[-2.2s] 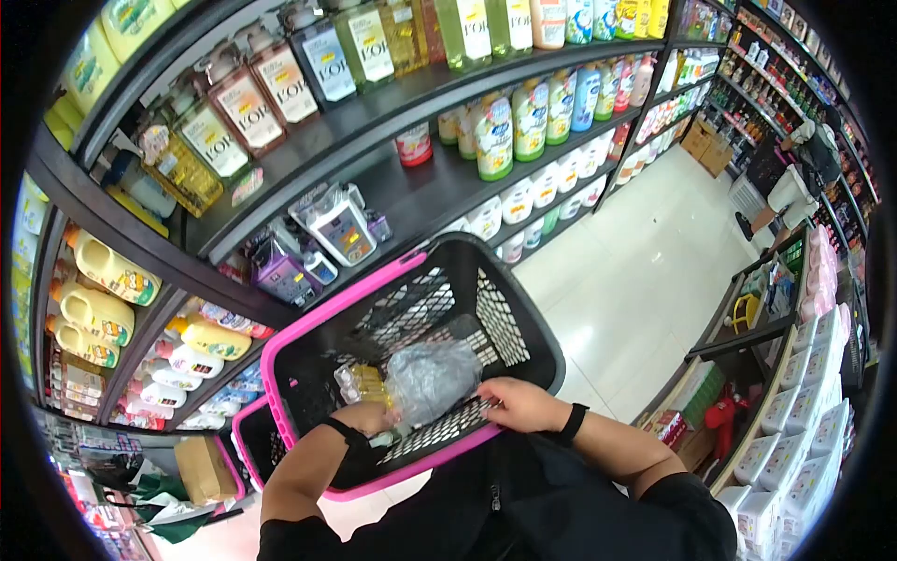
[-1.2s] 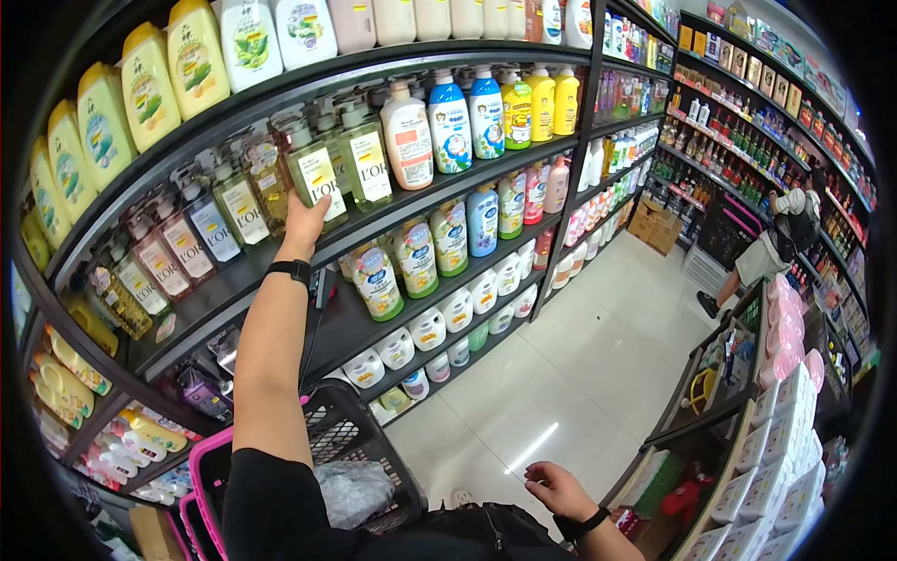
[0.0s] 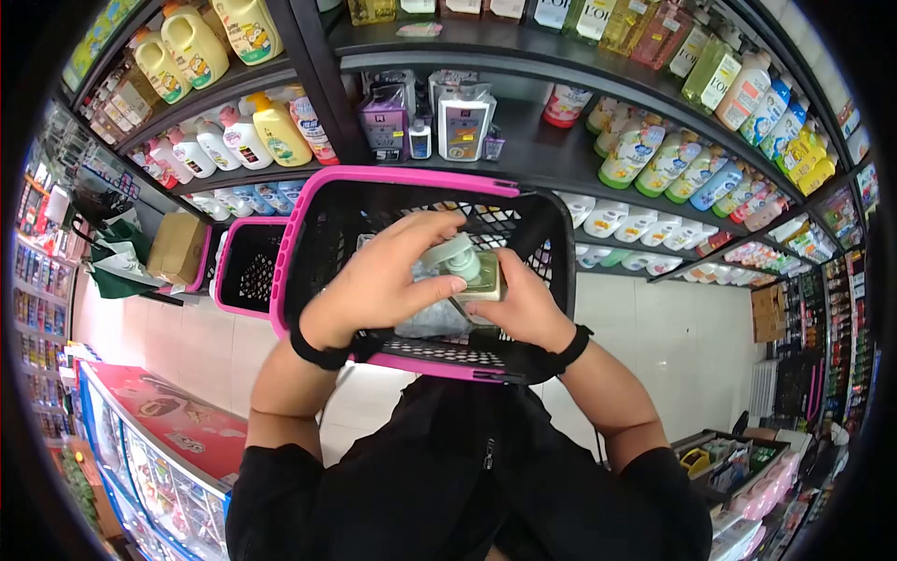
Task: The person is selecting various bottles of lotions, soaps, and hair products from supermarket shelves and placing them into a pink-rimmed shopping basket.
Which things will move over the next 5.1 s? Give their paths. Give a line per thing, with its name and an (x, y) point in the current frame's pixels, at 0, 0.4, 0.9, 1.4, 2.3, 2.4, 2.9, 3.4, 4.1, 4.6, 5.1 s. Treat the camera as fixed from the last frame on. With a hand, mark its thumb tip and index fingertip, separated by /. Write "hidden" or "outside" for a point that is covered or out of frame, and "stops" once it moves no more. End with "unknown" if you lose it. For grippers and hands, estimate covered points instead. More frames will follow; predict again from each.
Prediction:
green L'OR pump bottle: (474, 273) (425, 262) (404, 256) (395, 258) hidden hidden hidden hidden (394, 253) stops
green L'OR pump bottle: (712, 73) (712, 73) (712, 73) (712, 73) (712, 73) (712, 73) (713, 70) (720, 94) (603, 266) (478, 301) (448, 294)
left hand: (454, 283)/(454, 222) (413, 253)/(414, 235) (404, 249)/(407, 238) (392, 248)/(392, 242) (485, 277)/(482, 258) (539, 290)/(535, 269) (596, 313)/(587, 296) (601, 282)/(593, 264) (616, 301)/(591, 246) (449, 303)/(449, 266) (416, 273)/(421, 259)
right hand: (470, 306)/(486, 256) (428, 289)/(444, 247) (477, 365)/(492, 336) (487, 372)/(498, 353) (672, 191)/(688, 174) (696, 150)/(720, 139) (698, 86)/(734, 92) (713, 129)/(733, 117) (593, 324)/(584, 270) (489, 343)/(502, 298) (465, 333)/(482, 293)

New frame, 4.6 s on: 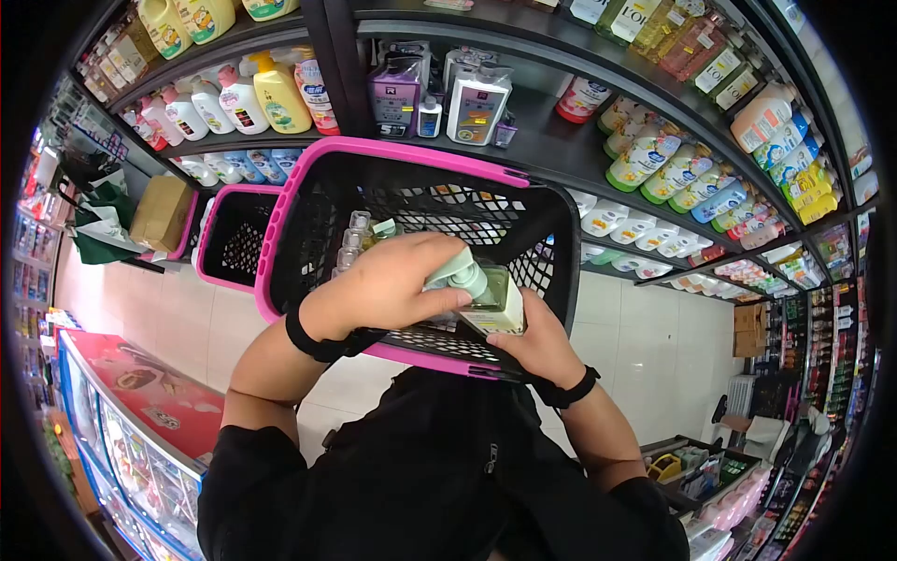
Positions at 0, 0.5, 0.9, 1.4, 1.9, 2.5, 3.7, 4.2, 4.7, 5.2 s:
green L'OR pump bottle: (488, 297) (455, 287) (421, 271) (394, 249) (392, 249) hidden hidden hidden hidden hidden
white and peach pump bottle: (762, 118) (762, 118) (762, 118) (762, 118) (762, 118) (762, 118) (759, 111) (761, 113) (744, 205) (609, 274)
left hand: (462, 299)/(465, 259) (425, 263)/(431, 247) (416, 279)/(425, 262) (390, 256)/(393, 244) (377, 252)/(381, 242) (431, 279)/(430, 259) (575, 372)/(568, 356) (574, 367)/(561, 351) (649, 287)/(633, 233) (607, 306)/(581, 236)
right hand: (492, 340)/(508, 294) (467, 328)/(488, 287) (500, 360)/(514, 324) (509, 356)/(521, 332) (514, 354)/(522, 338) (578, 319)/(576, 306) (747, 121)/(763, 124) (748, 118)/(757, 113) (727, 237)/(725, 193) (584, 332)/(583, 255)

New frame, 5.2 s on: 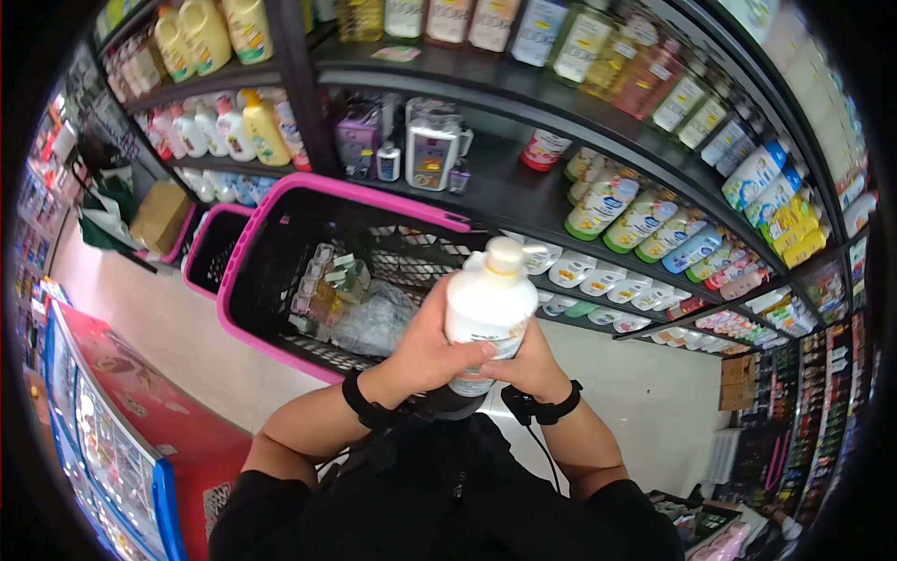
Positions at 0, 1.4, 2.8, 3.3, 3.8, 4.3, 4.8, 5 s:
white and peach pump bottle: (489, 313) (363, 309) (341, 308) stops
blue and white pump bottle: (754, 175) (754, 175) (754, 175) (754, 175) (756, 171) (758, 175) (713, 247) (581, 314)
left hand: (490, 346)/(475, 275) (355, 310)/(358, 299) (356, 313)/(356, 289) (507, 402)/(504, 365) (512, 407)/(505, 361) (521, 406)/(507, 372) (526, 359)/(515, 326) (555, 346)/(544, 283)
right hand: (471, 371)/(484, 295) (422, 387)/(434, 355) (492, 374)/(492, 360) (753, 205)/(768, 208) (741, 181)/(759, 189) (750, 183)/(751, 180) (695, 273)/(705, 253) (572, 356)/(578, 309)

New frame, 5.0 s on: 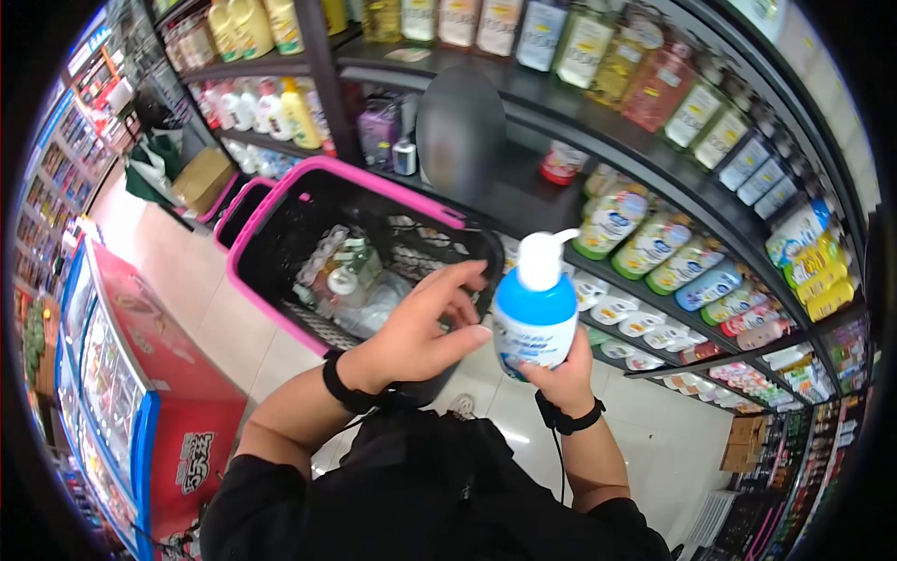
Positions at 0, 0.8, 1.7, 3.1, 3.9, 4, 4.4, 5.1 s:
blue and white pump bottle: (534, 317) (326, 290) (337, 303) stops
left hand: (483, 337)/(482, 269) (301, 272)/(303, 255) (329, 300)/(330, 289) (455, 380)/(445, 361) (469, 383)/(457, 361) stops
right hand: (521, 362)/(542, 315) (353, 339)/(369, 298) (396, 371)/(405, 356) (765, 279)/(780, 277) (782, 233)/(806, 252) (782, 232)/(805, 251) (781, 233)/(797, 247) (787, 233)/(791, 229)

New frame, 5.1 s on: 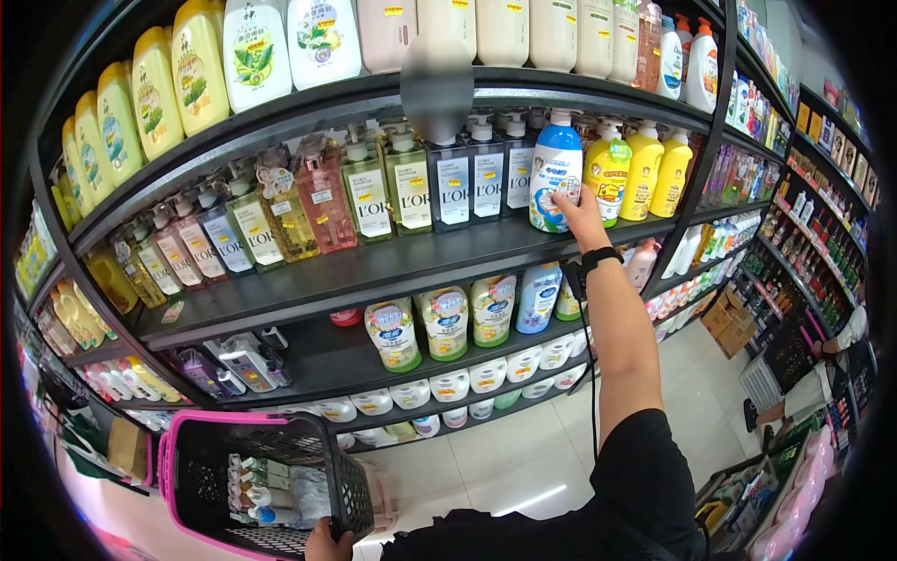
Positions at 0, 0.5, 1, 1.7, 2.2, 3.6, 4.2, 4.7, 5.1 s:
blue and white pump bottle: (555, 174) (551, 179) (476, 353) (232, 515) (245, 500) (279, 467) stops
left hand: (351, 533)/(332, 519) (351, 539)/(333, 527) (333, 526)/(320, 511) (193, 518)/(179, 482) (218, 497)/(215, 476) (280, 471)/(273, 453) (360, 514)/(336, 492) (367, 519)/(335, 504) (361, 520)/(332, 505)
right hand: (553, 196)/(561, 185) (545, 198)/(556, 186) (484, 386)/(488, 350) (273, 542)/(264, 503) (274, 532)/(263, 495) (507, 551)/(522, 541) (610, 234)/(639, 218) (584, 185)/(631, 177) (599, 196)/(627, 186)

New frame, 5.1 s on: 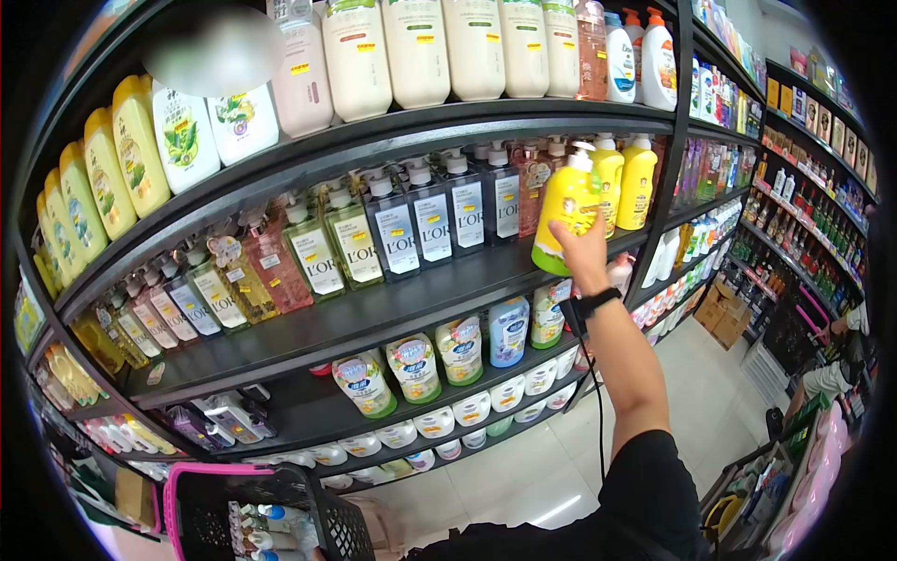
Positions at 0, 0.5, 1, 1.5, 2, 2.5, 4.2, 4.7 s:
yellow pump bottle with green base: (568, 213) (429, 439) (238, 556) (226, 543) (273, 535) (281, 531) hidden hidden
left hand: outside/(321, 549) (319, 534)/(308, 519) outside/(188, 538) (197, 536)/(192, 524) (269, 543)/(270, 535) (271, 536)/(275, 531) unknown
right hand: (552, 224)/(585, 207) (433, 489)/(426, 417) outside/(253, 529) outside/(233, 521) outside/(287, 557) outside/(292, 559) unknown

